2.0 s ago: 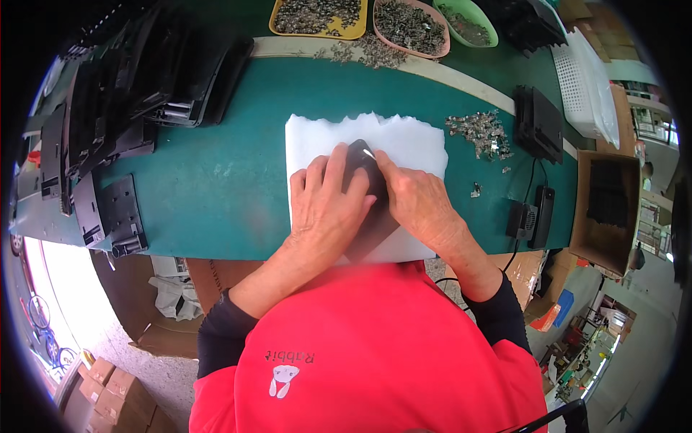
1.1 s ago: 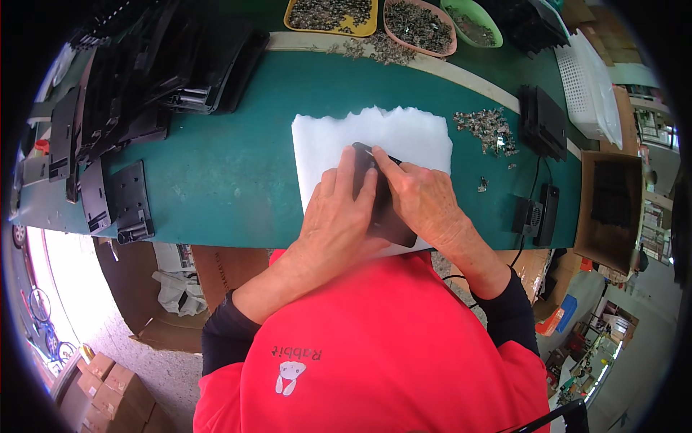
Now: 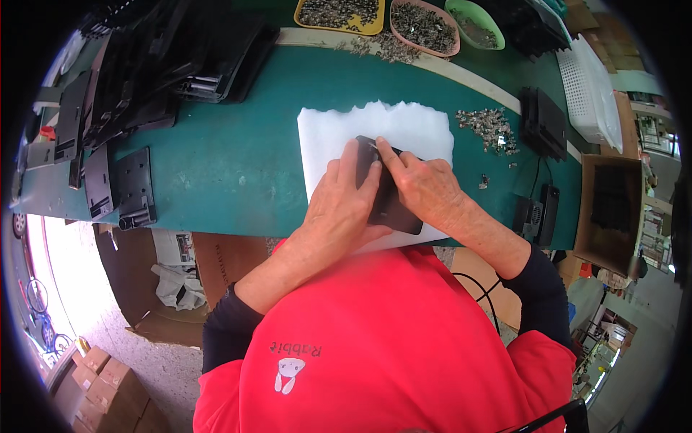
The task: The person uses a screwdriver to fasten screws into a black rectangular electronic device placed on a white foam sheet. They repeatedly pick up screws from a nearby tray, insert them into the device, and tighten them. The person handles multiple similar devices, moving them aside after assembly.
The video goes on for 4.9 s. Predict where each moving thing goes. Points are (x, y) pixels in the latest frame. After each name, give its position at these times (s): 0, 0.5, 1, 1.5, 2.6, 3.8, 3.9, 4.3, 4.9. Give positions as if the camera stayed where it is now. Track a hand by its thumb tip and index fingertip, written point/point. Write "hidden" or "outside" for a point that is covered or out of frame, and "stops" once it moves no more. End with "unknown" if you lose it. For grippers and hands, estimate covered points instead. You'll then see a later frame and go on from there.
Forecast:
right hand: (400, 177)/(386, 143) (400, 177)/(389, 141) (396, 173)/(395, 165) (397, 166)/(386, 142) (381, 170)/(383, 157) (407, 161)/(390, 141) (408, 162)/(390, 141) (410, 160)/(391, 142) (417, 161)/(395, 145)

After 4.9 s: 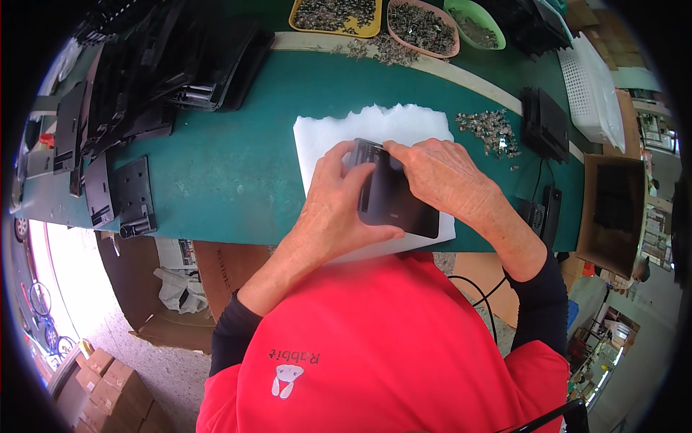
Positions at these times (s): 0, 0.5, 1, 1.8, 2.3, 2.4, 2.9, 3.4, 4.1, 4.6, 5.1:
black plastic device panel: (397, 192) (397, 192) (397, 193) (394, 192) (387, 186) (386, 188) (387, 170) stops
yellow-handled screwdriver: (384, 149) (383, 149) (384, 150) (407, 145) (420, 142) (423, 141) (421, 69) (434, 93) (434, 105) (436, 96) (430, 102)
left hand: (390, 233)/(372, 168) (391, 232)/(373, 169) (392, 232)/(373, 167) (389, 233)/(378, 169) (375, 226)/(368, 165) (370, 229)/(368, 169) (352, 191)/(368, 153) (409, 82)/(402, 76) (407, 93)/(405, 83) (400, 95)/(415, 81) (397, 95)/(409, 83)
right hand: (417, 166)/(395, 149) (420, 166)/(396, 149) (418, 167)/(396, 147) (399, 178)/(399, 170) (397, 165)/(395, 156) (410, 138)/(408, 130) (411, 65)/(416, 68) (418, 85)/(420, 89) (420, 95)/(426, 96) (417, 93)/(411, 97) (414, 95)/(409, 100)

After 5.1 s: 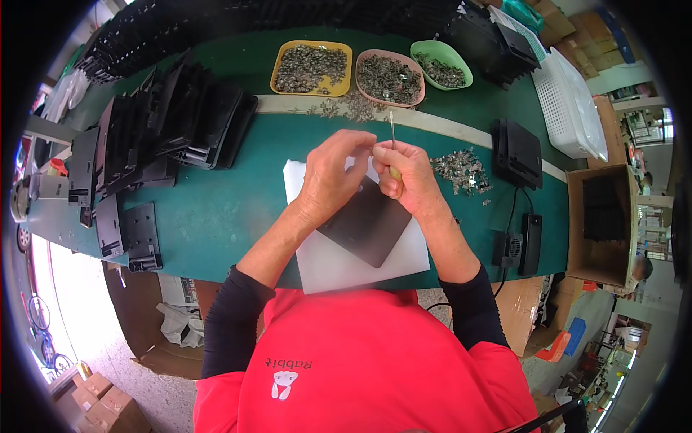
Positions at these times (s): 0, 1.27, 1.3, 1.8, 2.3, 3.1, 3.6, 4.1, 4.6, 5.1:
black plastic device panel: (365, 222) (365, 222) (365, 222) (365, 222) (365, 222) (365, 222) (367, 219) (360, 215) (330, 204) (337, 206)
yellow-handled screwdriver: (394, 154) (391, 161) (390, 161) (383, 164) (390, 163) (399, 160) (390, 168) (422, 166) (398, 184) (392, 185)
small metal spring contact: (372, 148) (363, 160) (364, 160) (361, 163) (363, 161) (373, 167) (364, 176) (391, 169) (368, 193) (367, 190)
left hand: (363, 151)/(370, 139) (357, 158)/(357, 154) (356, 157)/(356, 153) (353, 164)/(354, 153) (354, 163)/(357, 151) (324, 140)/(325, 131) (345, 219)/(327, 206) (344, 196)/(341, 184) (354, 190)/(355, 160) (353, 180)/(357, 162)
right hand: (378, 149)/(375, 154) (370, 160)/(365, 158) (370, 160)/(364, 157) (363, 168)/(361, 159) (367, 159)/(369, 155) (379, 169)/(374, 163) (369, 176)/(367, 170) (398, 170)/(393, 162) (377, 194)/(372, 189) (378, 187)/(368, 183)

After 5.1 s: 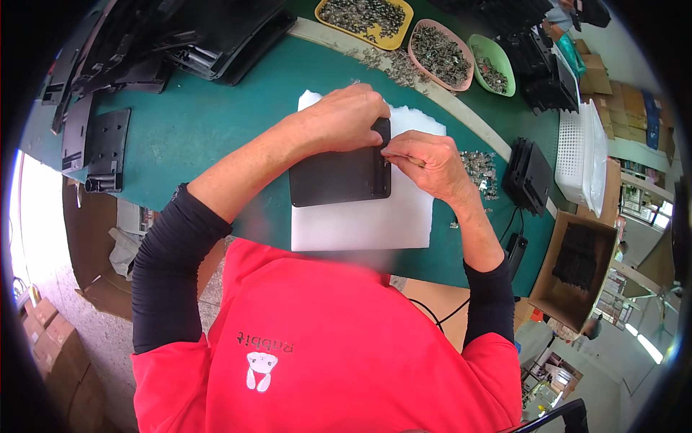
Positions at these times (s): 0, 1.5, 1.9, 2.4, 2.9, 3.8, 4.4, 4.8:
yellow-handled screwdriver: (413, 161) (388, 170) (399, 154) (393, 172) (391, 169) stops
left hand: (372, 142)/(381, 124) (373, 134)/(379, 115) (373, 134)/(378, 116) (372, 133)/(373, 116) (372, 133)/(371, 118) (370, 132)/(370, 114) (357, 42)/(366, 39) (353, 46)/(357, 46)
right hand: (396, 158)/(389, 150) (394, 165)/(392, 158) (389, 161)/(390, 152) (405, 193)/(397, 167) (402, 197)/(397, 164) (398, 184)/(399, 172) (377, 173)/(386, 155) (375, 174)/(387, 154)

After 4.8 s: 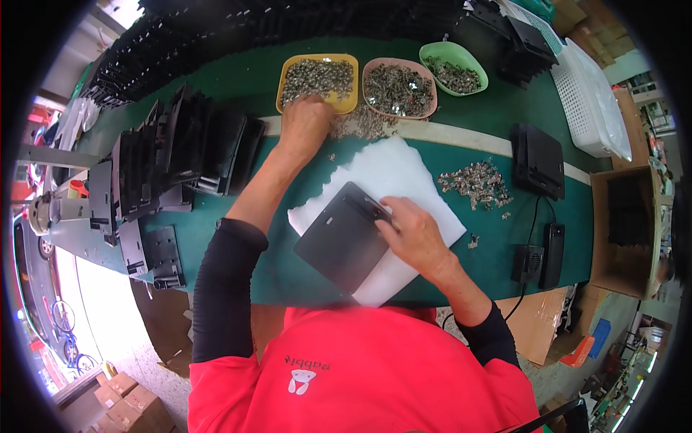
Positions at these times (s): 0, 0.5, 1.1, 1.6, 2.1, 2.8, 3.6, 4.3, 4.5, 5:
yellow-handled screwdriver: (389, 215) (394, 212) (403, 216) (396, 215) (394, 212) (394, 215) (399, 223) (360, 211) (361, 211) (378, 205)
small metal clip: hidden (325, 97) (344, 188) (341, 195) (337, 193) hidden hidden hidden hidden hidden
left hand: (324, 117)/(328, 114) (318, 101)/(321, 94) (342, 189)/(340, 181) (336, 195)/(337, 193) (329, 197)/(332, 193) (335, 199)/(340, 189) (335, 207)/(333, 194) (339, 207)/(337, 199) (340, 207)/(340, 199) (342, 205)/(344, 201)
right hand: (381, 225)/(385, 204) (383, 218)/(387, 202) (386, 222)/(396, 216) (380, 221)/(389, 217) (377, 220)/(383, 214) (374, 221)/(387, 222) (380, 227)/(385, 223) (379, 233)/(365, 208) (383, 232)/(363, 207) (378, 241)/(375, 238)

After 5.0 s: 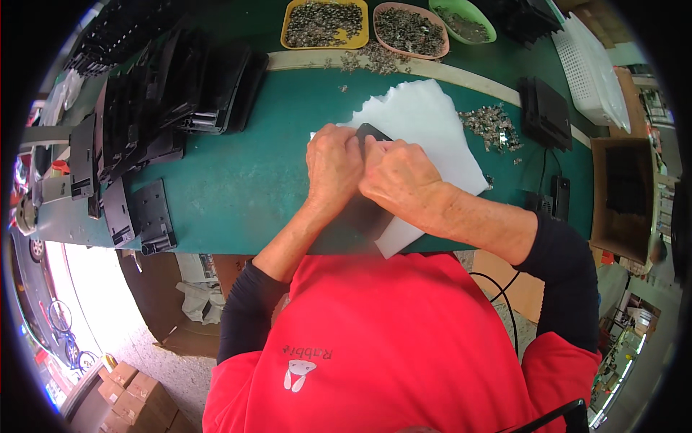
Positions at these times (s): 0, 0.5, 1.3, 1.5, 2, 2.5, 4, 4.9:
black plastic device panel: (362, 189) (364, 171) (341, 154) (342, 155) stops
yellow-handled screwdriver: (394, 138) (415, 129) (391, 176) (392, 177) (390, 176) (390, 178) (406, 120) (372, 140)
left hand: (352, 139)/(354, 137) (353, 131)/(350, 129) (374, 187)/(371, 170) (376, 182)/(372, 172) (374, 183)/(371, 180) (377, 195)/(373, 170) (372, 190)/(380, 154) (378, 186)/(384, 172)
right hand: (392, 178)/(388, 174) (430, 141)/(418, 128) (398, 179)/(403, 181) (402, 181)/(406, 183) (406, 186)/(402, 183) (407, 188)/(406, 186) (400, 116)/(398, 116) (373, 140)/(373, 138)

